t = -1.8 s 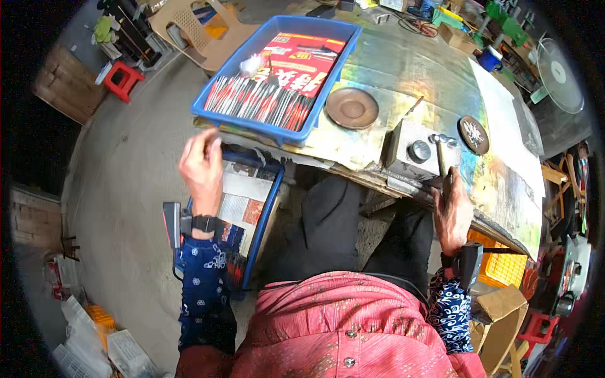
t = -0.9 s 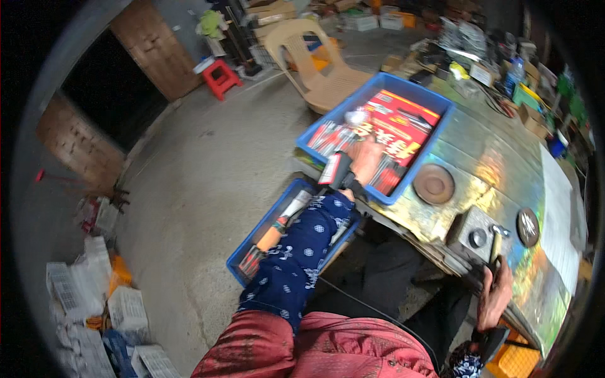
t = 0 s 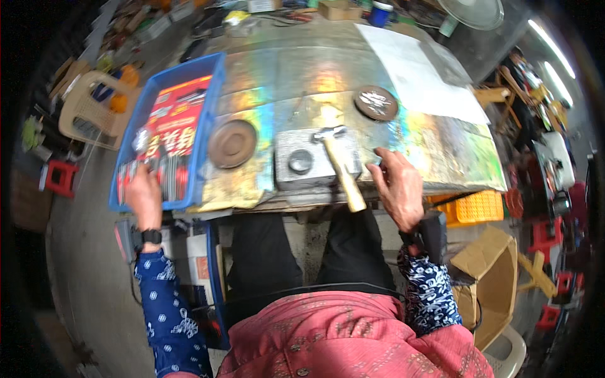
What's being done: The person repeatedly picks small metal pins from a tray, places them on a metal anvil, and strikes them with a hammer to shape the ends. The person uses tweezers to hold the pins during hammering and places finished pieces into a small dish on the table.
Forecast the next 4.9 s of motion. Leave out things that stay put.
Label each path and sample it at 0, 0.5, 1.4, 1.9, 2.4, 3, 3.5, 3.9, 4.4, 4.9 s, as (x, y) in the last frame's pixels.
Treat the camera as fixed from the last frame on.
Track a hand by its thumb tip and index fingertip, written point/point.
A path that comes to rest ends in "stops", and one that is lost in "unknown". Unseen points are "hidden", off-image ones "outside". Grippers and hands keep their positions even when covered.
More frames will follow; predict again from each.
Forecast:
thin red and black metal tool: hidden (196, 141) (271, 140) (279, 140) (263, 151) (277, 174) (275, 177) (273, 179) (266, 160) (278, 138)
small silver metal pin: hidden hidden hidden hidden (363, 176) (317, 195) (314, 197) (312, 195) (300, 180) hidden
left hand: (150, 172)/(148, 166) (200, 146)/(202, 130) (276, 141)/(275, 133) (285, 153)/(282, 146) (282, 158)/(282, 150) (283, 179)/(289, 169) (284, 183)/(287, 173) (287, 185)/(289, 177) (277, 166)/(281, 158) (290, 149)/(289, 142)
right hand: (372, 166)/(379, 151) (387, 152)/(388, 143) (366, 137)/(374, 143) (381, 152)/(384, 146) (369, 165)/(370, 161) (325, 197)/(323, 192) (319, 201)/(323, 201) (317, 196)/(319, 201) (322, 190)/(329, 184) (345, 196)/(355, 174)

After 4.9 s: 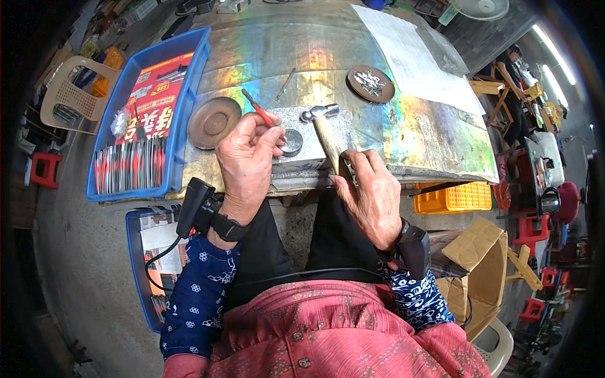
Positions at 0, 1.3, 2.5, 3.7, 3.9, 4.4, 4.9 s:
ball-peen hammer with wooden handle: (330, 145) (329, 143) (335, 116) (359, 133) (348, 139) (336, 142) (334, 141)
thin red and black metal tool: (265, 116) (287, 128) (295, 130) (243, 110) (227, 116) stops
left hand: (278, 128)/(278, 120) (289, 139)/(287, 129) (290, 139)/(287, 128) (258, 119)/(261, 113) (240, 123)/(244, 118) (211, 137)/(214, 132) (215, 131)/(218, 126)
right hand: (337, 180)/(348, 157) (339, 178)/(346, 151) (378, 165)/(375, 130) (377, 158)/(382, 134) (368, 167)/(369, 142) (350, 178)/(352, 144) (346, 181)/(352, 144)

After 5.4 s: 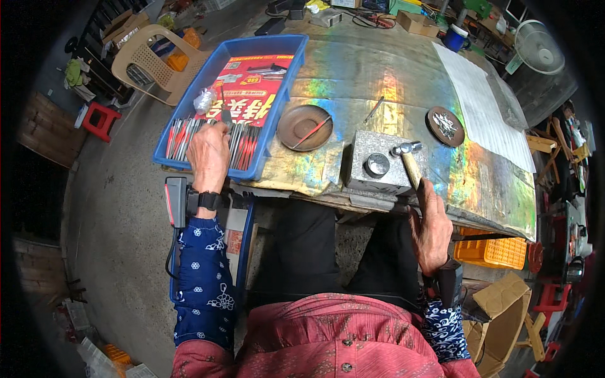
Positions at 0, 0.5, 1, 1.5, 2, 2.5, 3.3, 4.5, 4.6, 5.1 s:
thin red and black metal tool: hidden hidden (239, 110) (334, 130) (359, 135) (349, 136) (360, 168) (345, 145) (352, 142) (357, 134)
small silver metal pin: hidden hidden hidden hidden hidden (426, 195) (389, 203) (372, 175) hidden hidden
left hand: (227, 135)/(224, 127) (223, 139)/(214, 142) (243, 117)/(242, 111) (341, 136)/(342, 131) (361, 148)/(361, 140) (362, 150)/(364, 141) (365, 175)/(374, 167) (357, 154)/(361, 149) (360, 150)/(364, 144) (367, 149)/(369, 143)
right hand: (414, 210)/(428, 177) (412, 206)/(426, 181) (433, 168)/(437, 160) (428, 154)/(430, 155) (434, 166)/(440, 162) (431, 186)/(431, 180) (395, 211)/(399, 196) (399, 198)/(409, 193) (410, 200)/(420, 190) (410, 206)/(424, 182)

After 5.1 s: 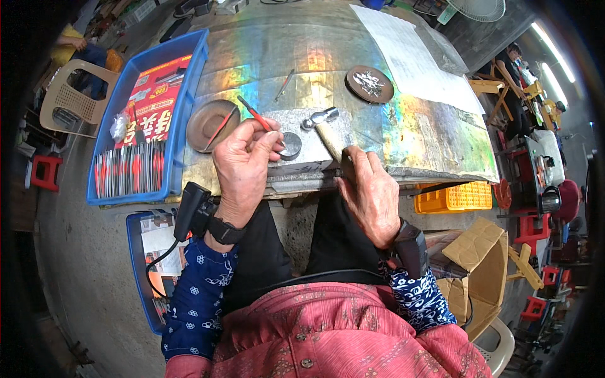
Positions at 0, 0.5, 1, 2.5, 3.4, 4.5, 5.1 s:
ball-peen hammer with wooden handle: (333, 144) (332, 143) (346, 137) (404, 69) (351, 142) (332, 144) (330, 144)
thin red and black metal tool: (260, 119) (274, 126) (293, 134) (293, 130) (221, 111) (215, 129) (215, 129)
left hand: (274, 131)/(276, 124) (280, 136)/(282, 132) (292, 142)/(290, 135) (290, 140)/(289, 130) (234, 128)/(232, 115) (193, 142)/(198, 128) (164, 161)/(159, 139)
right hand: (342, 179)/(351, 150) (343, 182)/(350, 149) (366, 165)/(367, 138) (437, 158)/(434, 107) (368, 169)/(370, 140) (351, 179)/(355, 146) (349, 178)/(354, 145)

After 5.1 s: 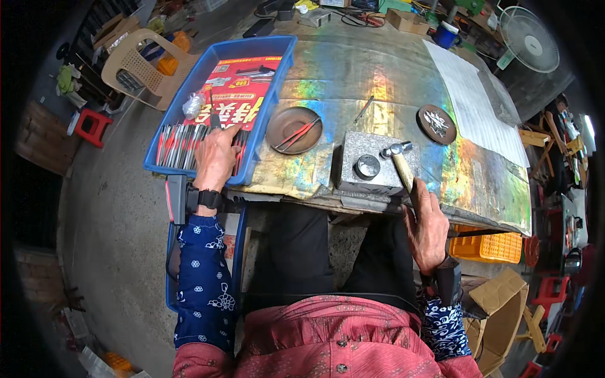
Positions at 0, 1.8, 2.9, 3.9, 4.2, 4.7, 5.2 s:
thin red and black metal tool: hidden (344, 143) (351, 169) (341, 175) (335, 147) (348, 137) (350, 139)
small silver metal pin: hidden hidden (375, 205) (372, 205) (364, 177) hidden hidden
left hand: (236, 149)/(235, 128) (347, 148)/(351, 143) (356, 174)/(361, 167) (349, 182)/(353, 176) (349, 158)/(352, 153) (358, 150)/(358, 146) (360, 151)/(360, 149)
right hand: (407, 207)/(419, 178) (436, 165)/(441, 160) (387, 208)/(385, 195) (373, 206)/(377, 203) (388, 194)/(394, 188) (405, 207)/(416, 180) (408, 210)/(417, 180)

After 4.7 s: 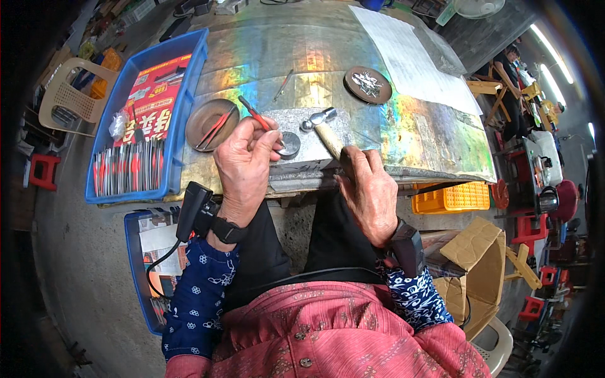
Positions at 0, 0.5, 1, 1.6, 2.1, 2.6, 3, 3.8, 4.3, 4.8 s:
ball-peen hammer with wooden handle: (333, 144) (331, 143) (362, 127) (369, 112) (374, 97) (365, 113) (356, 134) (334, 139) stops
thin red and black metal tool: (260, 119) (262, 121) (287, 131) (291, 131) (291, 130) (292, 130) (227, 113) (224, 120) (215, 125) (215, 125)
left hand: (274, 131)/(274, 126) (276, 131)/(276, 128) (287, 139)/(284, 132) (290, 140)/(286, 132) (289, 140)/(287, 131) (289, 138)/(287, 130) (243, 122)/(247, 116) (211, 140)/(213, 140) (176, 136)/(181, 124) (158, 154)/(155, 136)
right hand: (343, 179)/(349, 147) (348, 180)/(350, 147) (384, 170)/(388, 141) (402, 180)/(405, 129) (418, 168)/(417, 122) (396, 162)/(394, 131) (376, 161)/(379, 139) (347, 172)/(351, 143) stops

